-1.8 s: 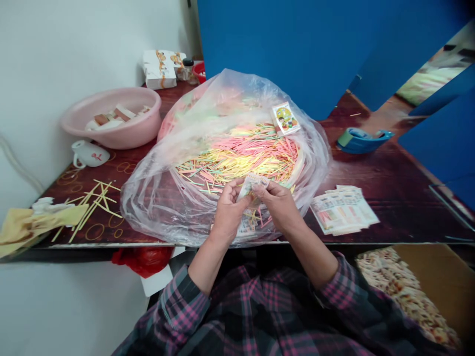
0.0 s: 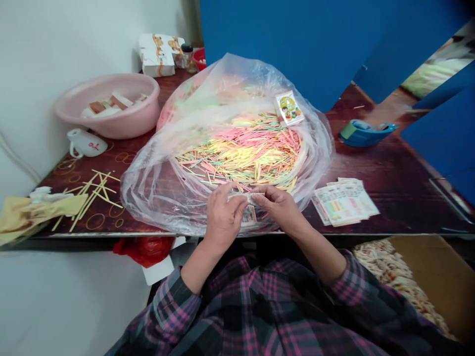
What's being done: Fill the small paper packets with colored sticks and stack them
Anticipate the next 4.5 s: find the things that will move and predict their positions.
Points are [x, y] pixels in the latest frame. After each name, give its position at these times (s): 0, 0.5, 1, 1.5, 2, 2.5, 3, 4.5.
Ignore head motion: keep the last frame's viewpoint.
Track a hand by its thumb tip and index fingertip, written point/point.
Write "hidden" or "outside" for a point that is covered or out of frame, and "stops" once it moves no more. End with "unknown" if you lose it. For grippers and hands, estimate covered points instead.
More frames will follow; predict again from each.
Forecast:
small printed packet: [243, 199] [246, 198] [245, 206] [243, 207] [243, 209] [241, 210] [240, 210] [244, 203]
left hand: [246, 202]/[244, 196] [249, 201]/[234, 178] [243, 202]/[242, 194] [238, 203]/[239, 208] [236, 204]/[237, 208] [232, 205]/[233, 211] [233, 205]/[234, 211] [240, 196]/[241, 201]
right hand: [252, 195]/[250, 196] [257, 199]/[256, 184] [250, 202]/[260, 214] [259, 175]/[260, 179] [250, 175]/[253, 180] [239, 184]/[243, 179] [240, 182]/[239, 176] [239, 183]/[236, 187]

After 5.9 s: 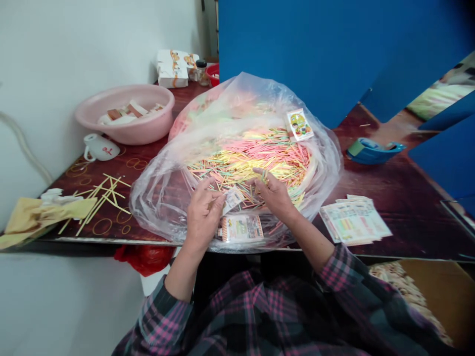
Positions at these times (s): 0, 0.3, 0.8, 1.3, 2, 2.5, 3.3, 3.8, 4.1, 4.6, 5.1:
small printed packet: [231, 200] [230, 195] [264, 211] [253, 200] [250, 186] [270, 200] [253, 198] [246, 196] [274, 213] [271, 211] [260, 204]
bunch of colored sticks: [261, 177] [253, 189] [265, 185] [265, 186] [269, 194] [272, 206] [284, 191] [289, 183] [281, 184] [284, 188] [284, 199]
left hand: [225, 196]/[226, 199] [230, 194]/[228, 197] [262, 206]/[256, 207] [253, 198]/[245, 200] [253, 182]/[244, 184] [268, 197]/[264, 199] [252, 193]/[248, 194] [248, 191]/[241, 192] [276, 208]/[265, 207] [273, 208]/[263, 207] [257, 199]/[252, 200]
right hand: [254, 179]/[250, 174] [247, 191]/[245, 193] [269, 170]/[269, 168] [254, 190]/[253, 195] [259, 199]/[259, 203] [259, 207]/[264, 214] [268, 188]/[267, 190] [280, 171]/[274, 179] [291, 158]/[280, 166] [280, 172]/[277, 160] unknown

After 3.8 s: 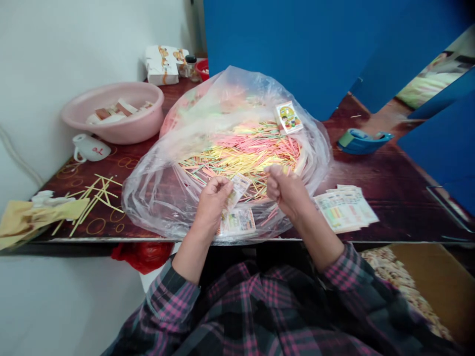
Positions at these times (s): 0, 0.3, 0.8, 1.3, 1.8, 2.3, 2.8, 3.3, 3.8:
small printed packet: [236, 190] [263, 205] [260, 204] [249, 197] [253, 198] [252, 209] [250, 210] [262, 201] [280, 218]
bunch of colored sticks: [277, 175] [269, 177] [271, 180] [272, 191] [272, 203] [294, 182] [270, 191] hidden hidden
left hand: [237, 185]/[231, 187] [263, 200]/[254, 200] [260, 200]/[252, 200] [246, 192]/[242, 194] [250, 195]/[249, 199] [257, 197]/[252, 198] [256, 196]/[251, 199] [256, 197]/[254, 197] [280, 215]/[271, 206]
right hand: [267, 164]/[263, 173] [277, 151]/[268, 159] [265, 164]/[264, 153] unknown

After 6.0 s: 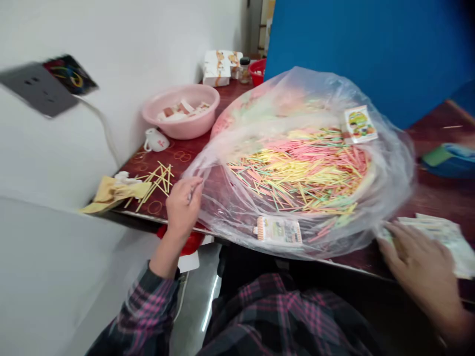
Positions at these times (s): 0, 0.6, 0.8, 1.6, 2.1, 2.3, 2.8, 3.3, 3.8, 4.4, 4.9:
small printed packet: hidden [395, 236] [394, 235] [401, 237] [414, 243] stops
small printed packet: [279, 231] [287, 230] [288, 229] [292, 230] [333, 213] [332, 215] [322, 223] [312, 224] [310, 227] stops
single yellow stick: [191, 192] [183, 169] stops
left hand: [203, 187]/[206, 183] [285, 231]/[284, 228] [284, 228]/[282, 229] [282, 218]/[279, 221] [309, 214]/[307, 210] [315, 211]/[301, 193] [314, 215]/[306, 208] [300, 216]/[299, 220] [298, 218]/[297, 220] stops

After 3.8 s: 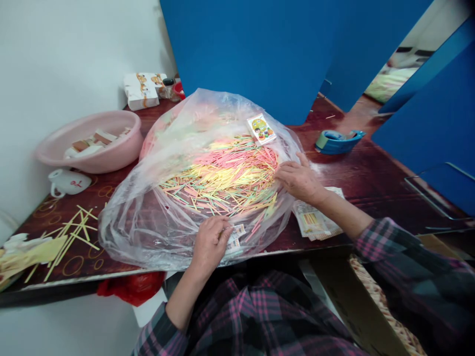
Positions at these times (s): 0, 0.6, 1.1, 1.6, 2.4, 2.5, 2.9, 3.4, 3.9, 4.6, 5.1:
small printed packet: [235, 234] [236, 235] [236, 234] [237, 235] [237, 235] [237, 235] [237, 235] [237, 235] [236, 235] [229, 198] [215, 202]
bunch of colored sticks: hidden hidden hidden hidden hidden hidden hidden hidden [264, 156] [252, 173] [238, 195]
left hand: [230, 228]/[231, 229] [231, 228]/[232, 229] [231, 228]/[232, 231] [231, 229]/[233, 230] [231, 229]/[233, 231] [231, 229]/[233, 231] [231, 229]/[233, 231] [231, 229]/[233, 231] [230, 229]/[232, 232] [227, 193]/[225, 202] [218, 196]/[218, 198]
right hand: [280, 176]/[274, 180] [287, 179]/[281, 183] [282, 167]/[275, 170] [276, 171]/[276, 170] [269, 173]/[268, 173] [271, 176]/[268, 174] [271, 177]/[265, 175] [271, 174]/[267, 174] [267, 161]/[266, 163] [224, 194]/[229, 200] [226, 182]/[229, 192]

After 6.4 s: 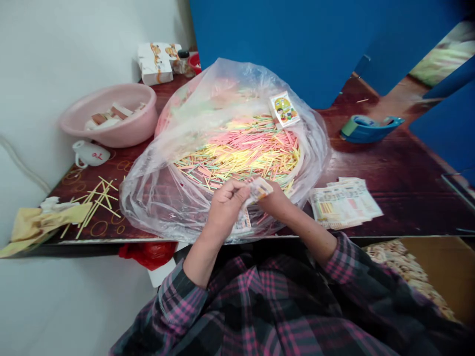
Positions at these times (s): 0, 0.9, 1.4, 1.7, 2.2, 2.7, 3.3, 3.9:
small printed packet: [257, 191] [235, 185] [239, 189] [238, 185] [242, 195] [246, 194] [250, 199] [249, 203]
bunch of colored sticks: hidden [266, 179] [260, 181] [264, 182] [266, 187] [264, 195] [298, 174] [271, 180]
left hand: [252, 187]/[247, 192] [235, 178]/[232, 182] [239, 180]/[243, 176] [233, 181]/[231, 184] [239, 190]/[236, 189] [241, 192]/[241, 192] [246, 192]/[241, 193] [248, 195]/[244, 196]

